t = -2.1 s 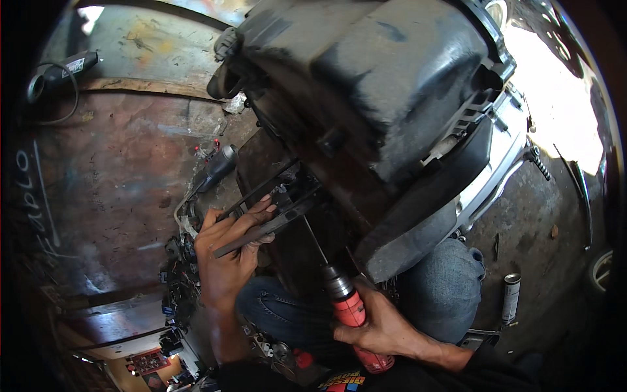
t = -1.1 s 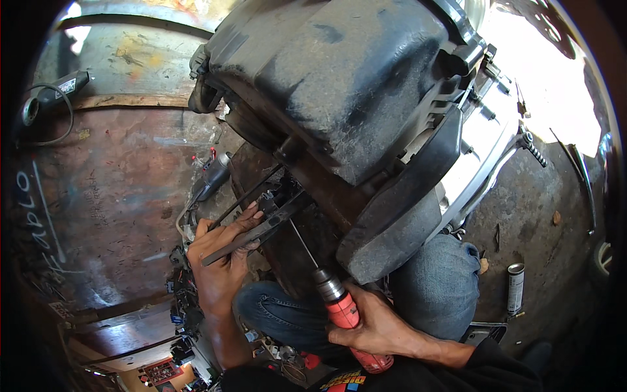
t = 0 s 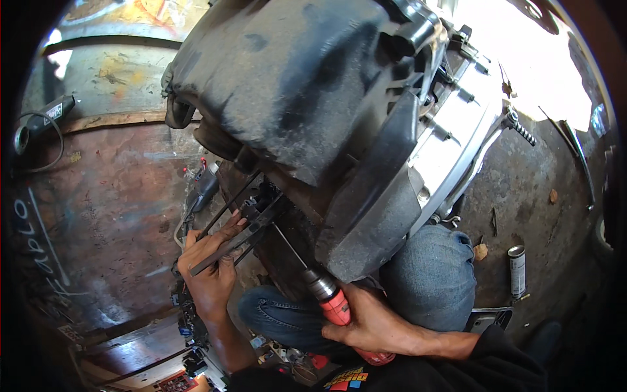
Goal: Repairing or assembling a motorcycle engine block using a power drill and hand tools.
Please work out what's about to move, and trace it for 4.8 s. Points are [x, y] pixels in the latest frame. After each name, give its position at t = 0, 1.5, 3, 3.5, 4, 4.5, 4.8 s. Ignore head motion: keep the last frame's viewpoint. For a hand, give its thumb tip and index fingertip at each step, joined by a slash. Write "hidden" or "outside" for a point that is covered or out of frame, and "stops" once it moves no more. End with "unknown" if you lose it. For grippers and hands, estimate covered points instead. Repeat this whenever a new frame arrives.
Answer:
red cordless drill: [336, 308] [410, 308] [378, 296] [360, 297] [358, 290] [353, 294] [353, 295]
left hand: [237, 238]/[228, 228] [261, 227]/[263, 215] [238, 236]/[239, 219] [227, 240]/[224, 231] stops
right hand: [324, 331]/[328, 301] [393, 324]/[405, 300] [360, 319]/[365, 294] [342, 319]/[354, 297] [343, 314]/[349, 288] [340, 313]/[350, 295] [340, 313]/[348, 290]

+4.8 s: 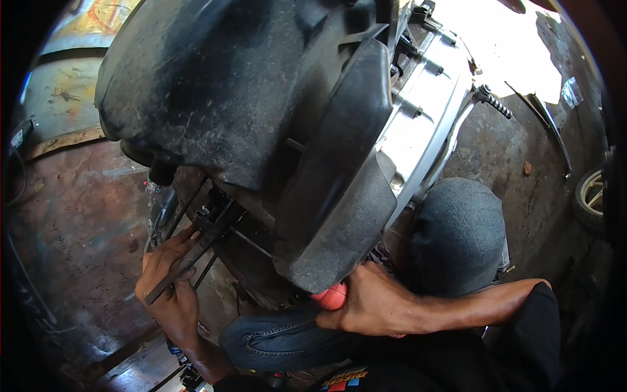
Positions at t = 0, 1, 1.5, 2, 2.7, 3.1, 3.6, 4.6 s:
left hand: [187, 255]/[184, 245] [190, 252]/[180, 232] [191, 255]/[185, 241] [191, 251]/[182, 230] [195, 254]/[185, 246] [190, 252]/[181, 232] [190, 252]/[181, 232] [195, 251]/[186, 231]
right hand: [321, 318]/[325, 290] [327, 315]/[324, 280] [329, 313]/[324, 278] [328, 313]/[324, 276] [328, 315]/[329, 279] [328, 315]/[334, 285] [329, 313]/[326, 277] [329, 310]/[335, 275]

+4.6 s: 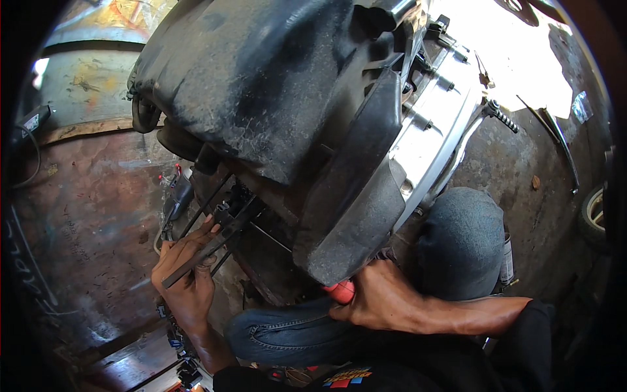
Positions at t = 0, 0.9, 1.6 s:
red cordless drill: [342, 291] [349, 281] [348, 276]
left hand: [211, 244]/[202, 225] [228, 246]/[221, 231] [230, 243]/[225, 231]
right hand: [335, 310]/[343, 276] [340, 300]/[359, 284] [341, 298]/[345, 267]

